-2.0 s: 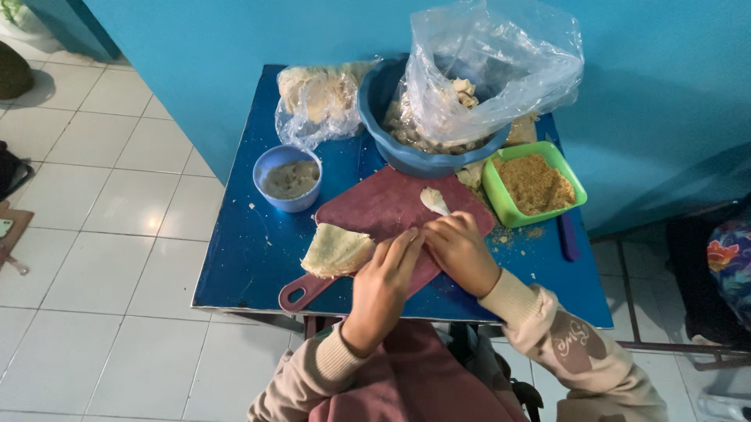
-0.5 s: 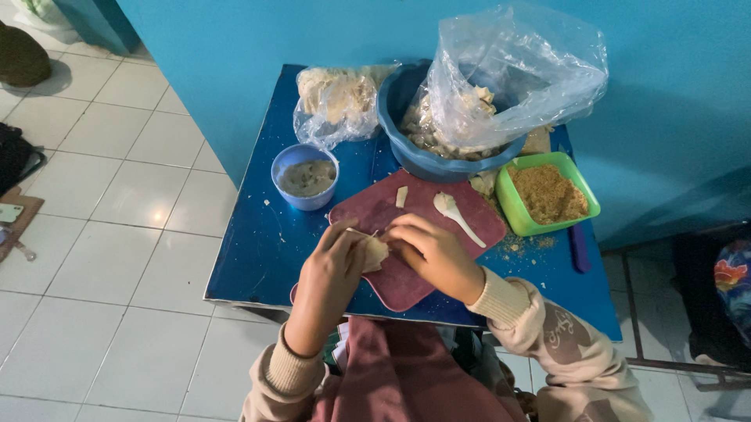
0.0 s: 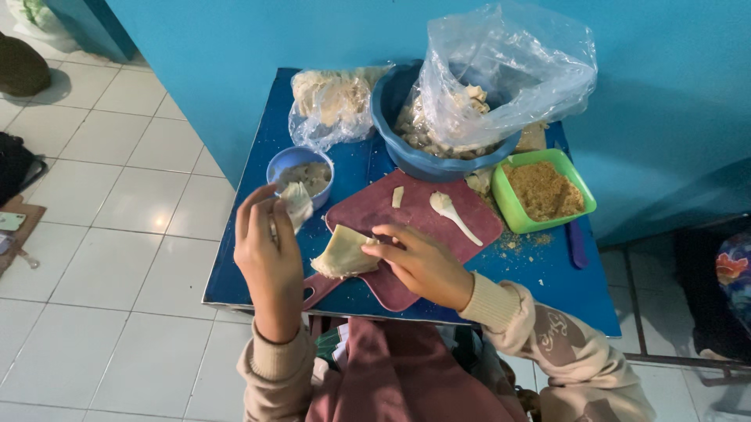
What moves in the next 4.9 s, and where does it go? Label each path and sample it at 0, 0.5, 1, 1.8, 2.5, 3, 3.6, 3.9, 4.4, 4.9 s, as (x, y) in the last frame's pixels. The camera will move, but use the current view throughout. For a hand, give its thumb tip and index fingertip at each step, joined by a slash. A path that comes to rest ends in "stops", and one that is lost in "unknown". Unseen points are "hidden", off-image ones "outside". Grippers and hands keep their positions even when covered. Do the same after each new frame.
white plastic spoon: (446, 207) (444, 208) (440, 220) (429, 233) (425, 223) (456, 209) stops
thin pastry wrapper: (295, 206) (365, 228) (424, 247) (415, 250) (416, 249) (426, 252) (427, 253) (427, 253) (427, 253) (421, 250)
left hand: (277, 209)/(280, 203) (411, 236)/(415, 215) (426, 277)/(437, 254) (428, 283)/(436, 267) (427, 285)/(433, 271) (425, 284)/(434, 269) (403, 265)/(392, 262) (416, 264)/(396, 262) (415, 264)/(397, 254) (416, 265)/(401, 244)
right hand: (391, 259)/(368, 248) (451, 223)/(459, 199) (457, 241)/(444, 226) (443, 258)/(432, 242) (444, 250)/(434, 236) (466, 240)/(466, 232) (521, 205)/(521, 197) (529, 200)/(530, 198) (467, 225)/(469, 225) (431, 261)/(425, 247)

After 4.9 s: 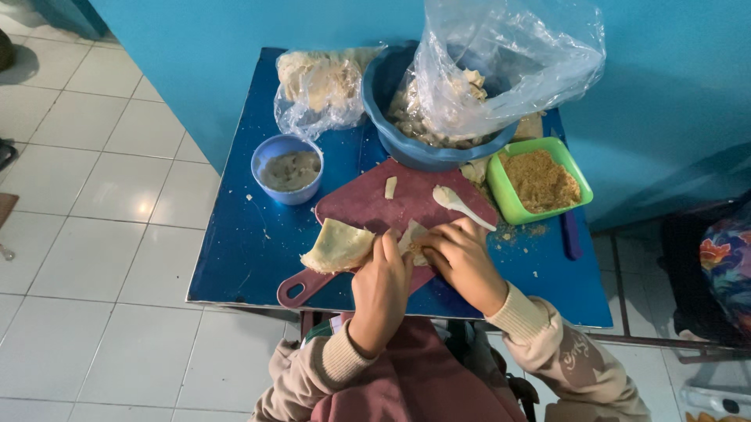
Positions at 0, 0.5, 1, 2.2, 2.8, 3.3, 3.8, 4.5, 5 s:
left hand: (409, 256)/(394, 235) (412, 256)/(402, 235) (410, 266)/(412, 257) (411, 259)/(411, 248) (413, 261)/(417, 249) (412, 267)/(414, 259) (415, 249)/(411, 247) (413, 245)/(410, 236) (408, 258)/(420, 232)
right hand: (424, 252)/(418, 238) (419, 252)/(417, 242) (447, 248)/(448, 238) (427, 254)/(424, 243) (422, 261)/(425, 251) (429, 267)/(423, 250) (427, 249)/(428, 239) (426, 257)/(422, 243) (429, 247)/(431, 240)

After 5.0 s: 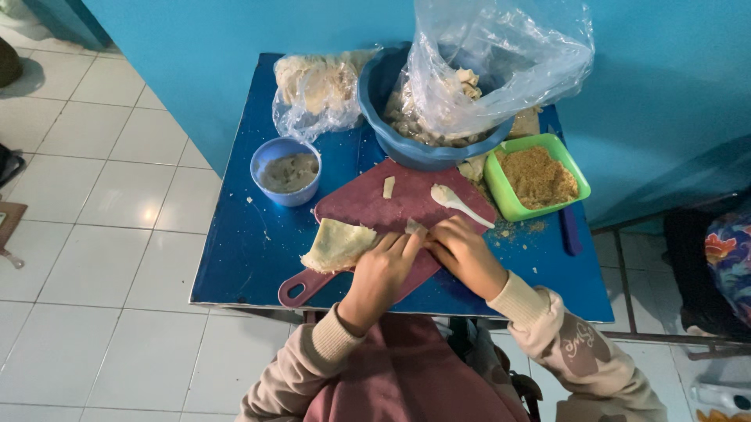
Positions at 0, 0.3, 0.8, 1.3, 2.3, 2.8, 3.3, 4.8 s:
thin pastry wrapper: (417, 230) (418, 231) hidden hidden (406, 221) (396, 182) stops
thin pastry wrapper: hidden hidden hidden hidden hidden hidden (358, 240) (256, 200)
left hand: (408, 257)/(419, 231) (409, 246)/(416, 231) (406, 248)/(412, 222) (400, 243)/(406, 225) (368, 245)/(362, 219) (364, 258)/(358, 237) (349, 243)/(349, 234) (239, 194)/(238, 190)
right hand: (429, 246)/(431, 239) (427, 242)/(429, 231) (432, 242)/(426, 230) (427, 234)/(418, 221) (417, 230)/(404, 212) (409, 198)/(410, 184) (385, 271)/(370, 252) (378, 266)/(354, 245)

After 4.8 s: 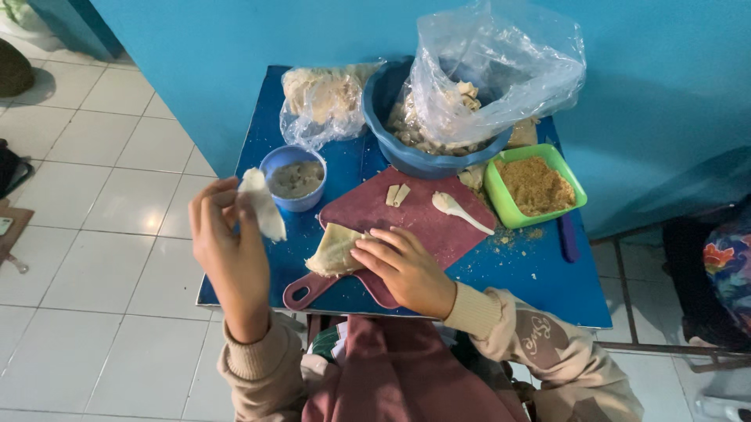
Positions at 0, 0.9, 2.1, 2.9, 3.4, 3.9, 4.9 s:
white plastic spoon: (449, 205) (434, 223) (425, 233) (424, 236) (441, 199) stops
thin pastry wrapper: (263, 205) (424, 251) stops
left hand: (246, 199)/(245, 195) (413, 283)/(423, 260) (407, 280)/(420, 260) (407, 277)/(420, 261) (409, 280)/(422, 261) (400, 262)/(393, 251) (410, 266)/(391, 262)
right hand: (379, 272)/(356, 250) (458, 237)/(441, 226) (444, 255)/(435, 243) (448, 255)/(432, 243) (454, 223)/(453, 214) (505, 187)/(513, 192) (498, 197)/(497, 198)

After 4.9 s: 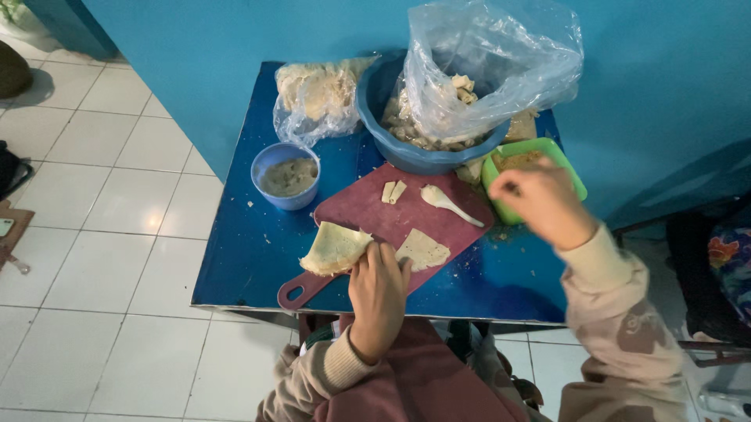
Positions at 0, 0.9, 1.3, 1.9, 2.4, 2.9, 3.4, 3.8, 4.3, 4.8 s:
left hand: (408, 263)/(389, 259) (418, 263)/(400, 252) (417, 266)/(402, 241) (420, 259)/(411, 246) (422, 263)/(418, 258) (429, 263)/(417, 250) (428, 266)/(421, 235) (426, 265)/(415, 247) (414, 274)/(419, 259) (413, 251)/(408, 251)
right hand: (497, 192)/(497, 193) (425, 260)/(420, 245) (426, 264)/(424, 247) (423, 265)/(421, 247) (444, 248)/(439, 239) (438, 246)/(446, 238) (436, 255)/(434, 233) (430, 266)/(428, 255) (442, 270)/(427, 259) (433, 265)/(425, 250)

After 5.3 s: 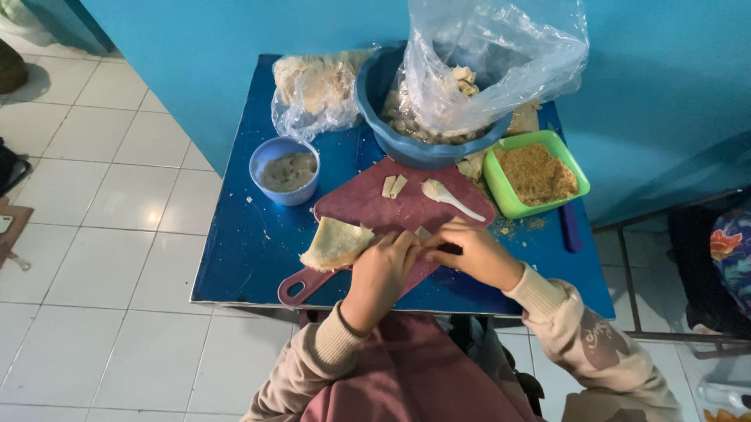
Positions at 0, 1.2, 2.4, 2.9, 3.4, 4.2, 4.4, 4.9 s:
thin pastry wrapper: (422, 236) (420, 241) (423, 239) (419, 233) (415, 228) (359, 172) stops
thin pastry wrapper: hidden hidden hidden hidden hidden hidden (351, 236) (341, 192)
left hand: (417, 247)/(413, 246) (420, 247)/(421, 233) (410, 253)/(420, 235) (407, 250)/(413, 224) (378, 250)/(393, 212) (342, 238)/(339, 228) (340, 241)/(340, 231) (337, 214)/(331, 205)
right hand: (431, 258)/(427, 244) (436, 252)/(432, 244) (429, 250)/(432, 236) (428, 235)/(426, 221) (429, 236)/(424, 226) (392, 212)/(392, 204) (381, 255)/(362, 239) (412, 227)/(400, 210)

